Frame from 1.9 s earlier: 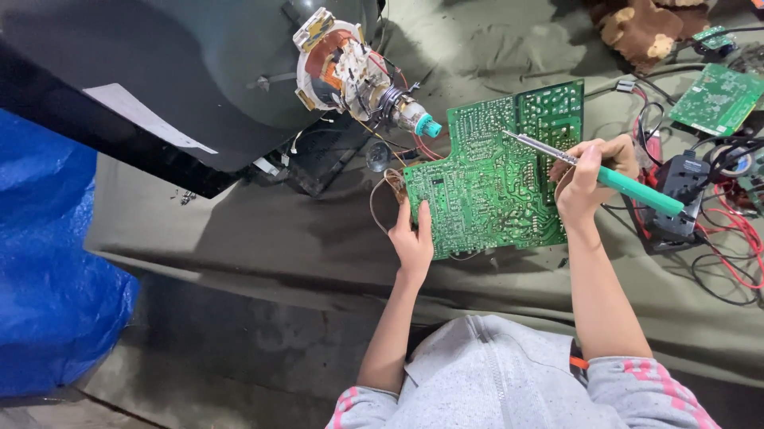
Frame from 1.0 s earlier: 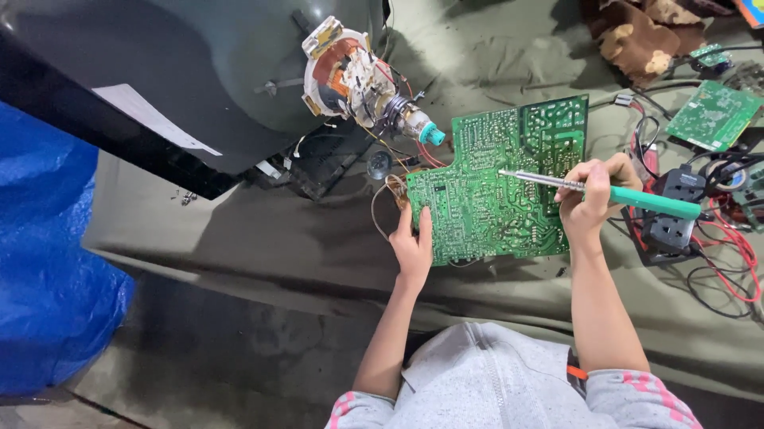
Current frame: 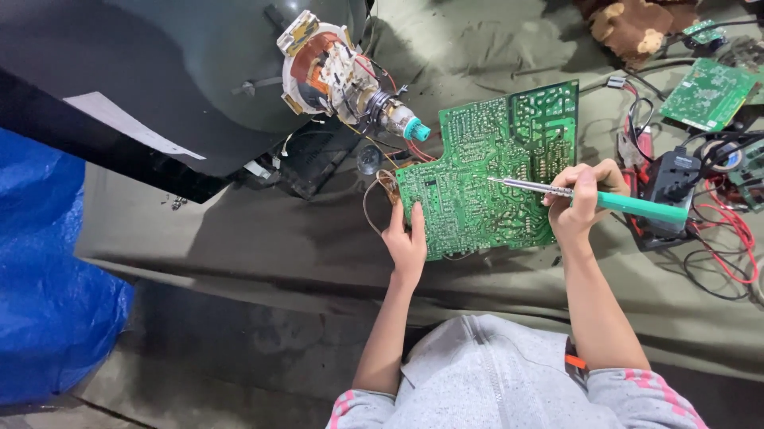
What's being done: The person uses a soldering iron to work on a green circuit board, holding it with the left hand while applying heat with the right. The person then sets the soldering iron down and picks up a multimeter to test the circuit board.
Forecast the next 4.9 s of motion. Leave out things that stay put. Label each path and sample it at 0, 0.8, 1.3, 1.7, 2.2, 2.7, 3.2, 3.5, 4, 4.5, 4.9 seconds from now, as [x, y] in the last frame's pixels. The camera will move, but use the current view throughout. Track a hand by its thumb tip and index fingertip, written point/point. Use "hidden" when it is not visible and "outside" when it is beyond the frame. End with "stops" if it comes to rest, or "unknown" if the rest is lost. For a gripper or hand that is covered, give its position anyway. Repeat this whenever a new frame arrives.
soldering iron with green handle: [594, 199] [603, 174] [601, 172] [597, 172] stops
right hand: [582, 168]/[576, 188] [590, 141]/[583, 164] [600, 139]/[592, 155] [592, 139]/[586, 157] stops

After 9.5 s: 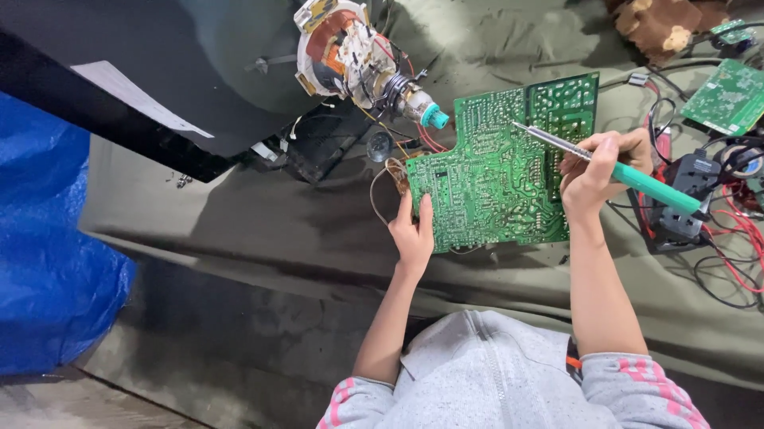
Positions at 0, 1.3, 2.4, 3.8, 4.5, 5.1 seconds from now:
soldering iron with green handle: [614, 170] [633, 163] [627, 160] [616, 157] stops
right hand: [611, 134]/[605, 154] [628, 125]/[611, 148] [625, 124]/[605, 146] [611, 124]/[594, 143] [608, 124]/[590, 143] [605, 121]/[587, 138]

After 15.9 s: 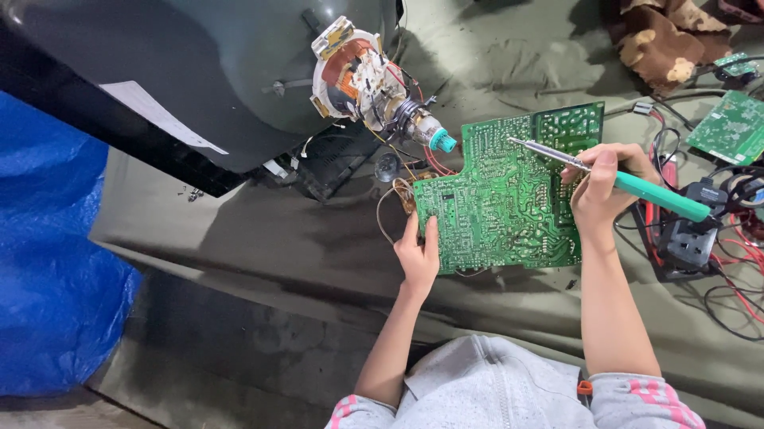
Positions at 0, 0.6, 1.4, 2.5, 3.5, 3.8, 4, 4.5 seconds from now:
soldering iron with green handle: [615, 179] [620, 190] [569, 196] [621, 194] stops
right hand: [604, 149]/[587, 160] [611, 158]/[585, 177] [551, 169]/[543, 184] [622, 163]/[599, 173] stops

